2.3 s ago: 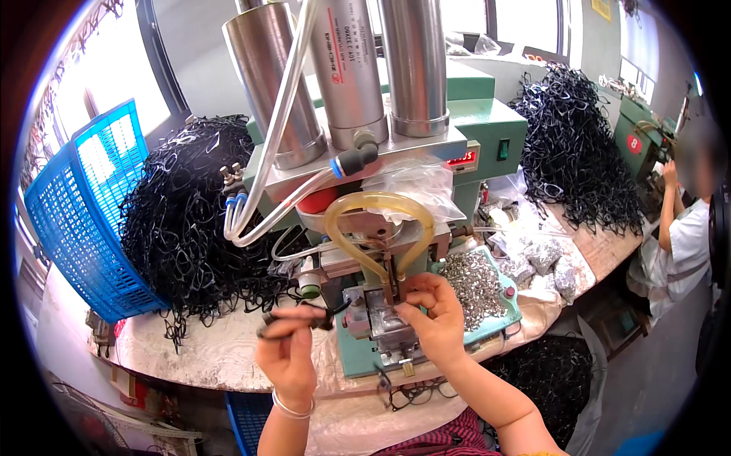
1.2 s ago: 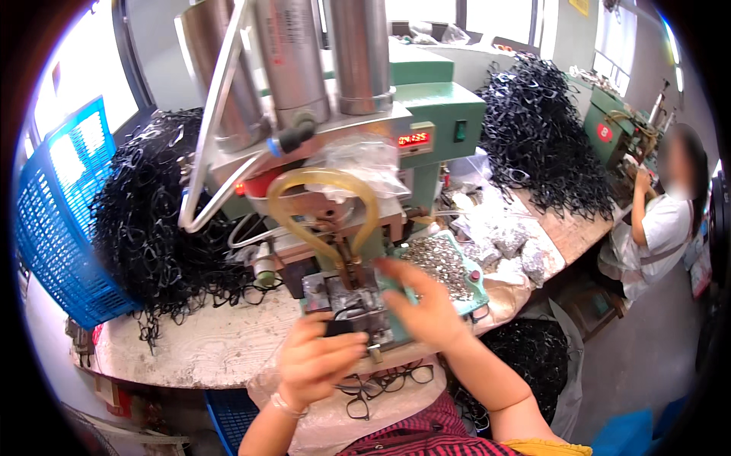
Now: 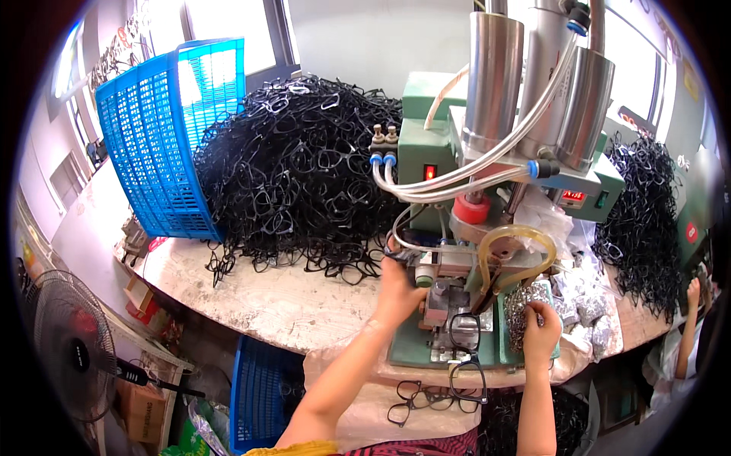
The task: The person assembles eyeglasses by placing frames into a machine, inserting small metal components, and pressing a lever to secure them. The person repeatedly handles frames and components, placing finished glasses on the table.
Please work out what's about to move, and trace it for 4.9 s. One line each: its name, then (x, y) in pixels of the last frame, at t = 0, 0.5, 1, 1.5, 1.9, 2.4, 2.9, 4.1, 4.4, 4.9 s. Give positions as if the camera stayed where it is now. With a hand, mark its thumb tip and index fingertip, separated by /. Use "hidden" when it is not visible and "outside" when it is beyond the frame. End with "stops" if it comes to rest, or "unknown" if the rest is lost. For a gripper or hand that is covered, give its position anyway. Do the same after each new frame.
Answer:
black eyeglass frame: hidden hidden (384, 280) (397, 315) (450, 359) (457, 362) (457, 362) hidden hidden hidden
black eyeglass frame: hidden hidden hidden hidden hidden hidden (344, 281) (413, 266) (439, 339) (466, 354)
left hand: (424, 282)/(396, 244) (321, 264)/(324, 254) (416, 282)/(411, 275) (423, 315)/(430, 317) (459, 369)/(471, 361) (329, 294)/(328, 284) (352, 280)/(349, 275) (412, 271)/(412, 263) (445, 346)/(445, 351) (457, 367)/(468, 360)
right hand: (529, 311)/(532, 306) (507, 326)/(509, 318) (470, 312)/(488, 288) (477, 326)/(494, 293) (506, 324)/(509, 316) (529, 319)/(534, 318) (547, 337)/(552, 333) (474, 308)/(498, 271) (486, 330)/(500, 297) (506, 300)/(508, 299)

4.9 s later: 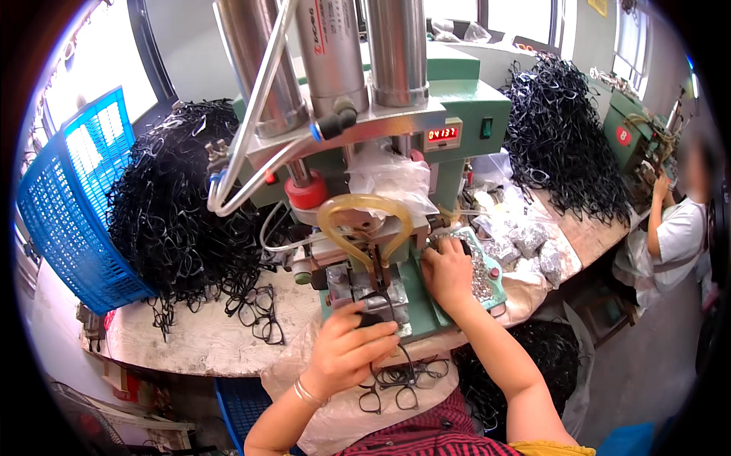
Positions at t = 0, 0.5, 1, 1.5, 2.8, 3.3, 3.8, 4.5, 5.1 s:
black eyeglass frame: (267, 315) (267, 315) (267, 315) (261, 306) (386, 339) (386, 339) (386, 339) hidden hidden
black eyeglass frame: hidden hidden hidden hidden hidden hidden (281, 310) (383, 336) (388, 342)
left hand: (390, 348)/(395, 340) (225, 315)/(226, 310) (245, 309)/(247, 297) (257, 300)/(254, 289) (228, 336)/(220, 325) (236, 295)/(233, 287) (280, 317)/(280, 310) (388, 360)/(396, 345) (304, 384)/(307, 378)
right hand: (430, 261)/(432, 260) (464, 253)/(461, 244) (491, 298)/(492, 292) (392, 285)/(396, 267) (496, 274)/(496, 269) (499, 292)/(501, 287) (392, 284)/(401, 261) (451, 280)/(454, 268) (487, 274)/(488, 273)

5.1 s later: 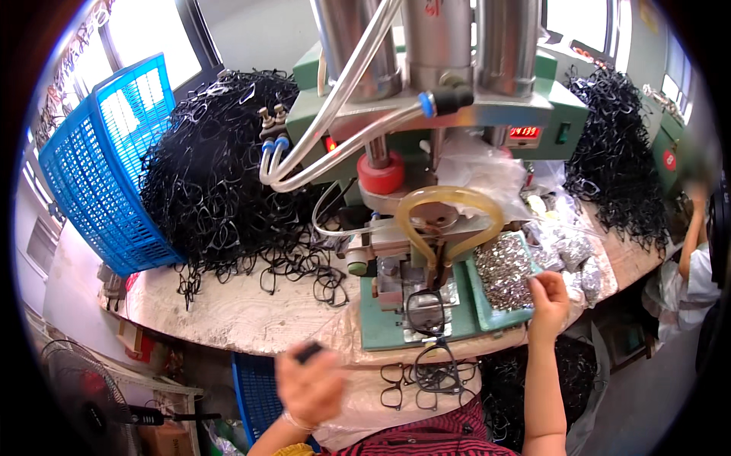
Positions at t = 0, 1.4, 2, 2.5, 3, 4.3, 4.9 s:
black eyeglass frame: hidden (324, 269) (433, 332) (434, 337) (434, 337) hidden hidden
black eyeglass frame: hidden hidden hidden (323, 278) (315, 263) (433, 332) (431, 338)
left hand: (336, 371)/(341, 366) (321, 292)/(324, 276) (430, 347)/(439, 338) (259, 348)/(261, 351) (290, 272)/(295, 257) (429, 349)/(440, 340) (291, 289)/(296, 275)
right hand: (533, 281)/(535, 280) (436, 287)/(454, 248) (494, 283)/(496, 275) (524, 278)/(527, 273) (532, 300)/(536, 295) (502, 284)/(506, 275) (522, 265)/(523, 262)

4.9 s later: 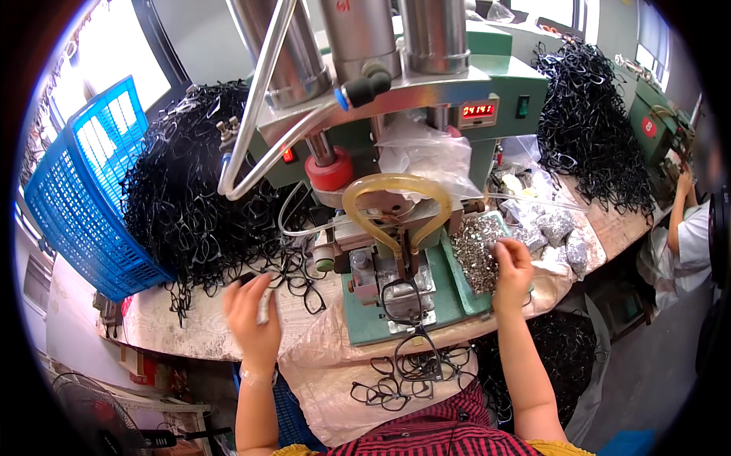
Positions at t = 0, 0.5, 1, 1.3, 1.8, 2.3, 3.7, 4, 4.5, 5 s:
black eyeglass frame: (306, 292) (278, 291) (301, 284) (286, 305) (409, 324) (406, 330) (406, 330) hidden hidden hidden
black eyeglass frame: hidden hidden hidden hidden hidden hidden (282, 300) (360, 363) (407, 327) (408, 330)
left hand: (269, 298)/(271, 283) (248, 295)/(247, 282) (289, 285)/(287, 279) (288, 309)/(287, 303) (407, 343)/(420, 331) (367, 376)/(368, 368) (269, 284)/(291, 285) (354, 349)/(377, 362) (417, 311)/(430, 325) (255, 301)/(251, 300)
right hand: (498, 245)/(499, 242) (519, 286)/(522, 281) (416, 269)/(424, 250) (410, 273)/(421, 243) (478, 266)/(481, 252) (485, 250)/(484, 243) (412, 273)/(425, 242) (411, 293)/(419, 252) (459, 253)/(461, 247) (502, 245)/(498, 238)

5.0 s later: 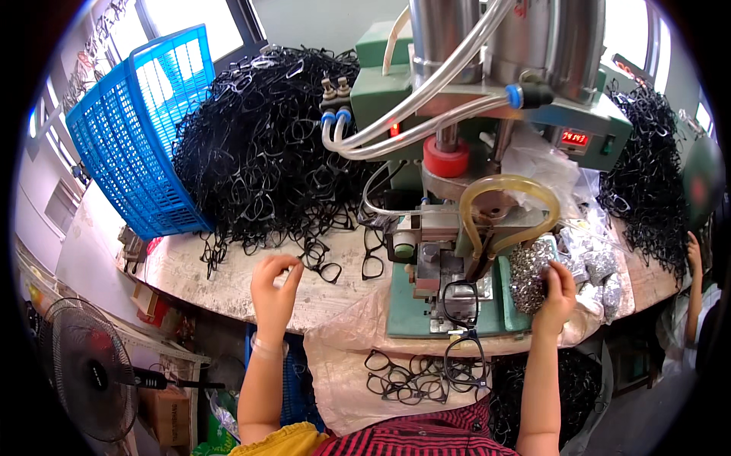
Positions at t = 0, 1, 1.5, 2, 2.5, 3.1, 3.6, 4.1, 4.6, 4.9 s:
black eyeglass frame: (321, 263) (335, 266) (390, 277) (380, 243) (360, 268) (379, 260) (286, 348) hidden hidden hidden
left hand: (302, 270)/(298, 268) (338, 267)/(334, 264) (392, 283)/(388, 278) (383, 251)/(381, 243) (349, 270)/(352, 265) (367, 257)/(373, 257) (288, 326)/(283, 335) (341, 399)/(340, 399) (378, 380)/(377, 380) (381, 384)/(379, 384)
right hand: (552, 270)/(550, 263) (474, 276)/(488, 251) (460, 279)/(484, 240) (460, 277)/(491, 242) (483, 277)/(490, 269) (473, 286)/(485, 247) outside (479, 440)/(475, 440) (496, 416)/(490, 415) (493, 430)/(486, 429)

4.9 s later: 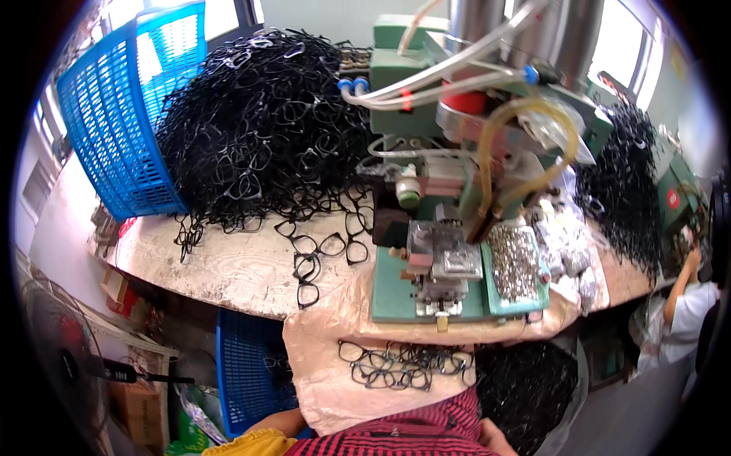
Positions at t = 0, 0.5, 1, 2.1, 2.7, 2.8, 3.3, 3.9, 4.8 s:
black eyeglass frame: (305, 256) (305, 256) (305, 256) (305, 256) (305, 256) (305, 256) (308, 259) (338, 271) (462, 313)
left hand: (353, 379)/(351, 379) (352, 380)/(349, 380) (342, 389)/(340, 389) (452, 330)/(468, 322) (351, 321)/(356, 313) (289, 276)/(290, 273) (283, 245)/(289, 251) (307, 244)/(326, 263) (487, 363)/(469, 347)
right hand: (464, 426)/(457, 426) (467, 409)/(460, 409) (462, 419)/(455, 421) (521, 278)/(524, 274) (524, 272)/(523, 265) (526, 279)/(527, 271) (534, 302)/(536, 296) (472, 265)/(487, 241) (509, 275)/(513, 270)

